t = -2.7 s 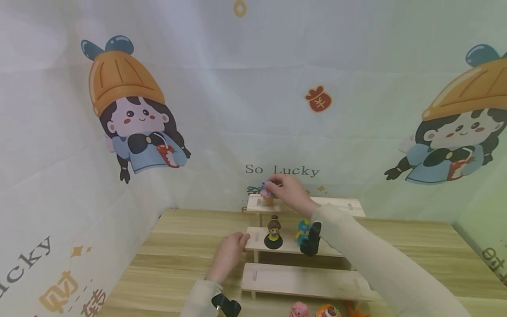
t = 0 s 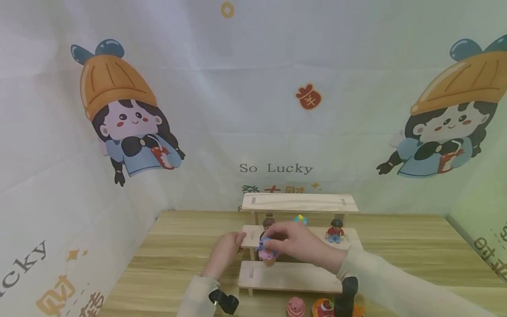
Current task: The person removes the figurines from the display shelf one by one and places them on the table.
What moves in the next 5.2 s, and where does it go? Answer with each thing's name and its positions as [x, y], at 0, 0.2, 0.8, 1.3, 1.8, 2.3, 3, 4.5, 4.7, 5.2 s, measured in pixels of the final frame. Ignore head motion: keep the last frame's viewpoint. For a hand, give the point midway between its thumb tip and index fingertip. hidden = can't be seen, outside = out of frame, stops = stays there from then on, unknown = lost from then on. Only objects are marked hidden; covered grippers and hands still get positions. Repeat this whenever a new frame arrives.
blue and pink cupcake figurine: [268, 252] [266, 262] [267, 288] [267, 303] stops
right hand: [256, 237] [255, 246] [256, 269] [255, 285] [255, 288] [256, 290] [254, 291] [284, 270] [298, 264] [324, 244]

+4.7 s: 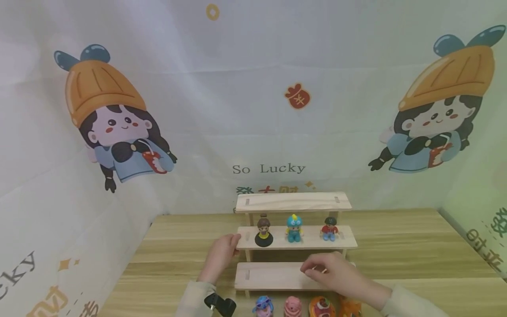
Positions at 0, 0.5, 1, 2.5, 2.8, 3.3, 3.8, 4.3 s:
boy figurine in red shirt: [330, 229] [330, 229] [330, 229] [329, 229] [329, 229] [330, 230] [335, 241] [338, 258]
right hand: [293, 263] [319, 243] [329, 221] [317, 213] [317, 213] [318, 214] [323, 224] [325, 239]

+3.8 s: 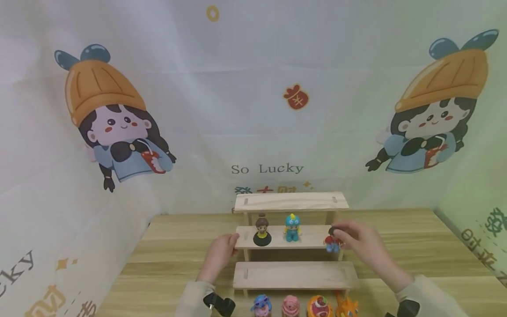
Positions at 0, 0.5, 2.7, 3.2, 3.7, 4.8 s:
boy figurine in red shirt: [333, 240] [335, 257] hidden hidden hidden hidden
right hand: [321, 224] [323, 239] unknown

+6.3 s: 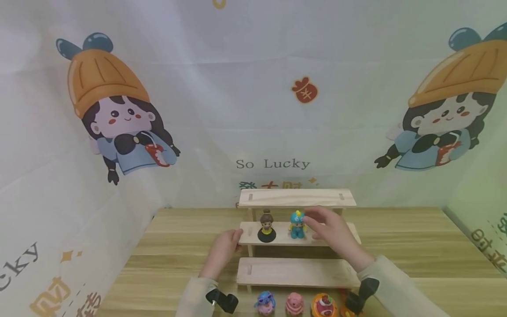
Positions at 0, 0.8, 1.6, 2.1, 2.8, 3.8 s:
turquoise dinosaur figurine: [298, 225] [297, 225] [300, 228] [302, 233] [301, 244] [301, 264]
right hand: [294, 209] [289, 211] [291, 214] [293, 218] [292, 229] [290, 247]

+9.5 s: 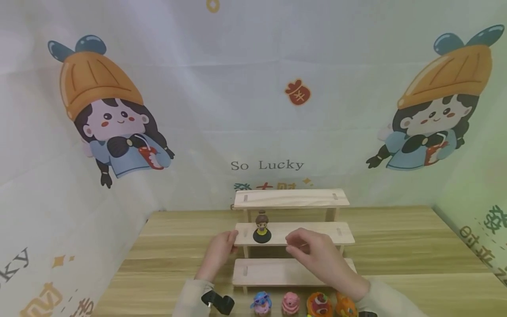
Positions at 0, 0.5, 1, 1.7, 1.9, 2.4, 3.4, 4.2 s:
right hand: [278, 239] [275, 228] [269, 215] [259, 210] [259, 211] [255, 210] [255, 210] [259, 212]

